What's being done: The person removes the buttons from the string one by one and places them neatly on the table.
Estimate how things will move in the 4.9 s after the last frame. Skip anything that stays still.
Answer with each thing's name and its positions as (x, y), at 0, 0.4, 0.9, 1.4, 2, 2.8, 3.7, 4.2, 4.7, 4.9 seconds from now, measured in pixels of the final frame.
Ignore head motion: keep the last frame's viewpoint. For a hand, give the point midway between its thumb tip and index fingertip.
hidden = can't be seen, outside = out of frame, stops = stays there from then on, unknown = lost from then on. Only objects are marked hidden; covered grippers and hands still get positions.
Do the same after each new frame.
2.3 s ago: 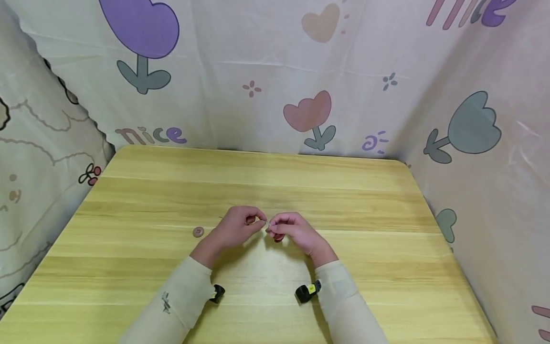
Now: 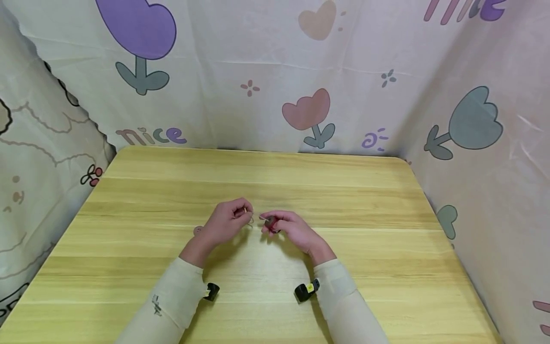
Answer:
dark brown button: (270, 222) (266, 223) (263, 222) (264, 222) (264, 224) (263, 225) (255, 223) (244, 219) (232, 215) (227, 214)
left hand: (245, 216) (246, 215) (245, 214) (244, 215) (250, 220) (257, 224) (251, 227) (240, 224) (227, 220) (223, 219)

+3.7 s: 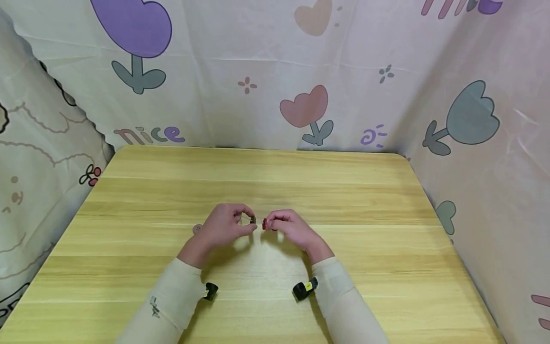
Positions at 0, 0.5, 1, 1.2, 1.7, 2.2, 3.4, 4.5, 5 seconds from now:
dark brown button: (253, 221) (242, 217) (230, 213) (225, 212) (215, 211) (208, 211) (187, 213) (175, 224) (177, 228)
thin beige string: (259, 223) (253, 221) (247, 219) (245, 219) (240, 217) (237, 217) (229, 219) (237, 226) (237, 226)
left hand: (249, 225) (238, 222) (226, 218) (221, 217) (210, 215) (202, 214) (181, 217) (168, 228) (173, 230)

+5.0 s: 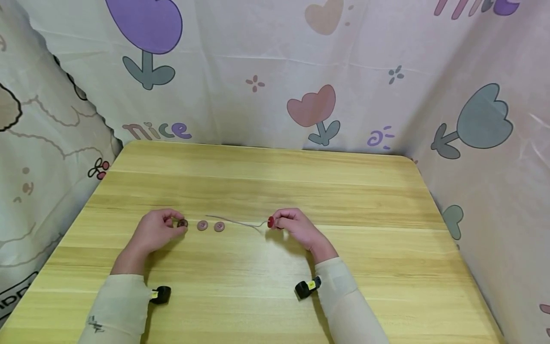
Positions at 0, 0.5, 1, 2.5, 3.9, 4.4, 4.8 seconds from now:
thin beige string: (241, 224) (240, 223) (241, 223) (254, 225) (263, 218) stops
left hand: (177, 226) (179, 226) (181, 223) (244, 212) (257, 219) (265, 225) (266, 226)

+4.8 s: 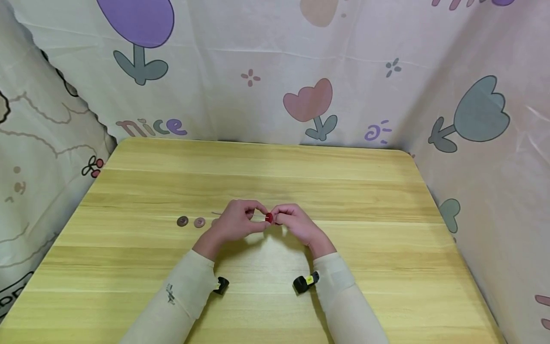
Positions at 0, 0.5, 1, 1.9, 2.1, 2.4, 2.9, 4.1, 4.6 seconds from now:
red button: (269, 218) (268, 218) (254, 213) (225, 206) (220, 205) (213, 204) (202, 204) (179, 201) (184, 209)
thin beige string: (260, 217) (260, 217) (263, 216) (247, 212) (245, 211) (242, 211) (237, 210) (229, 209) (240, 219)
left hand: (264, 223) (263, 223) (249, 219) (218, 212) (211, 213) (206, 210) (193, 211) (172, 206) (176, 215)

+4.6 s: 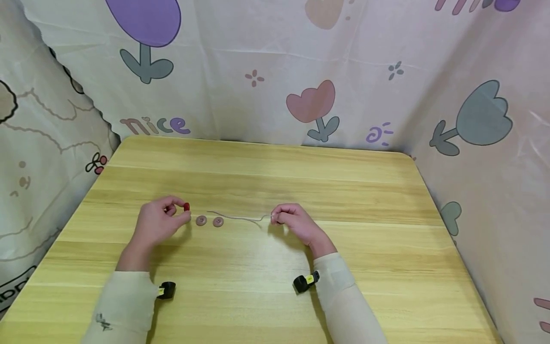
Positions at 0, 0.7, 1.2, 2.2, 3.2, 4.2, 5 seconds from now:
red button: (187, 206) (201, 221) (209, 233) (214, 237) (214, 237) hidden hidden
thin beige string: (242, 218) (242, 219) (242, 219) (243, 218) (243, 218) (264, 216) (263, 210)
left hand: (178, 212) (194, 228) (201, 239) (205, 243) (219, 219) (257, 218) (256, 213)

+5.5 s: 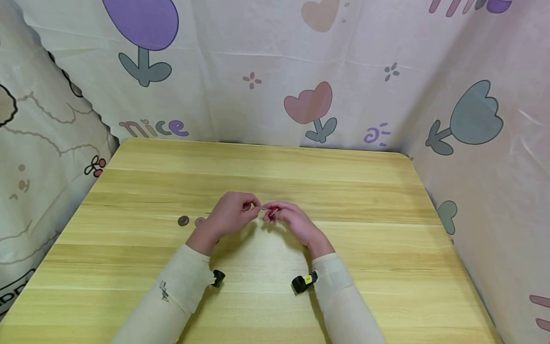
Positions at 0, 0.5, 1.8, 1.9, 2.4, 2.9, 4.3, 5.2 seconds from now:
red button: (273, 213) (271, 218) (263, 214) (263, 214) (263, 216) (263, 217) (244, 211) (228, 206)
thin beige string: (261, 208) (264, 209) (258, 212) (258, 213) (257, 214) (255, 217) (253, 214) (245, 212)
left hand: (253, 211) (256, 213) (253, 214) (252, 214) (251, 213) (257, 220) (239, 216) (223, 211)

